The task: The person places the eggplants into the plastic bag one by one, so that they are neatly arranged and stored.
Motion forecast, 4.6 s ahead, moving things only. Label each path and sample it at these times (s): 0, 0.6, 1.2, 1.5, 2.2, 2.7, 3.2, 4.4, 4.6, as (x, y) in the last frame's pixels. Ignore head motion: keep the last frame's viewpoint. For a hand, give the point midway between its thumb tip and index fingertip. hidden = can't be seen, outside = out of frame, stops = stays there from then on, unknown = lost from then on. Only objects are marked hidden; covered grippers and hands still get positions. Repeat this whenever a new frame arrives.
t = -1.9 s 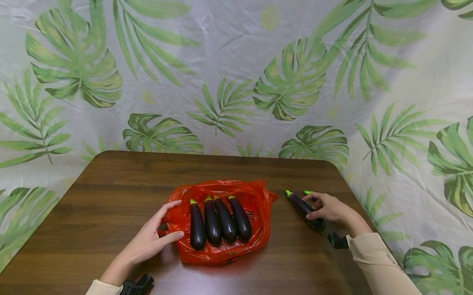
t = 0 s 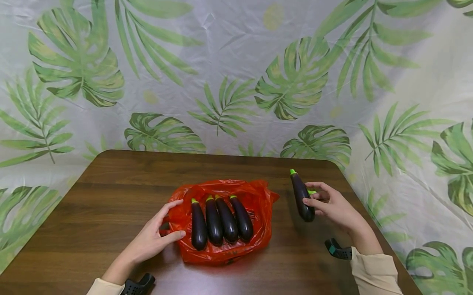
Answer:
dark purple eggplant with green stem: (302, 197) (295, 187) (280, 183) (272, 183) (255, 187) (245, 191) (235, 193) (219, 217) (215, 221)
right hand: (306, 191) (299, 182) (286, 179) (278, 179) (260, 182) (248, 186) (240, 188) (222, 213) (220, 215)

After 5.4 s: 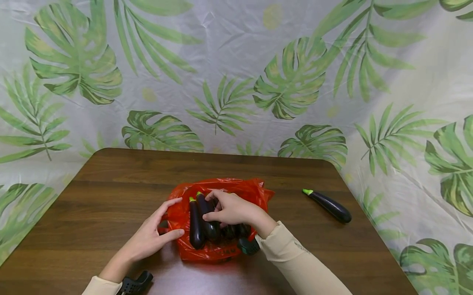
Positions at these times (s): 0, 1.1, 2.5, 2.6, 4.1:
right hand: (209, 209) (205, 208) (259, 175) (266, 173) (331, 192)

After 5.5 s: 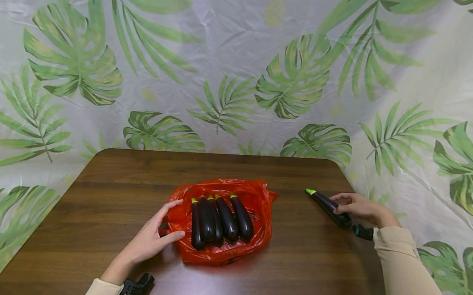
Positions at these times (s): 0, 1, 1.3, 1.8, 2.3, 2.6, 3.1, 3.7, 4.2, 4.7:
dark purple eggplant with green stem: (329, 207) (322, 200) (320, 194) (320, 185) (317, 179) (314, 175) (307, 171) (294, 171) (282, 173) (267, 178)
right hand: (334, 204) (326, 195) (324, 188) (323, 179) (320, 172) (317, 169) (310, 165) (298, 164) (286, 165) (270, 171)

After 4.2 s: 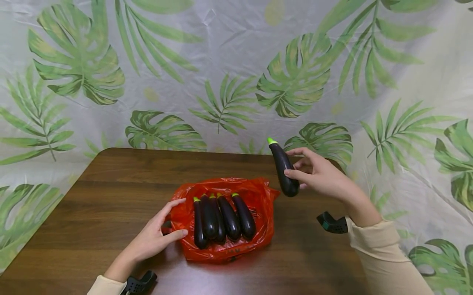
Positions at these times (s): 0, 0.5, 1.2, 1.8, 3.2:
dark purple eggplant with green stem: (284, 169) (268, 174) (250, 188) (245, 202) (241, 216)
right hand: (287, 163) (272, 169) (254, 182) (248, 196) (243, 211)

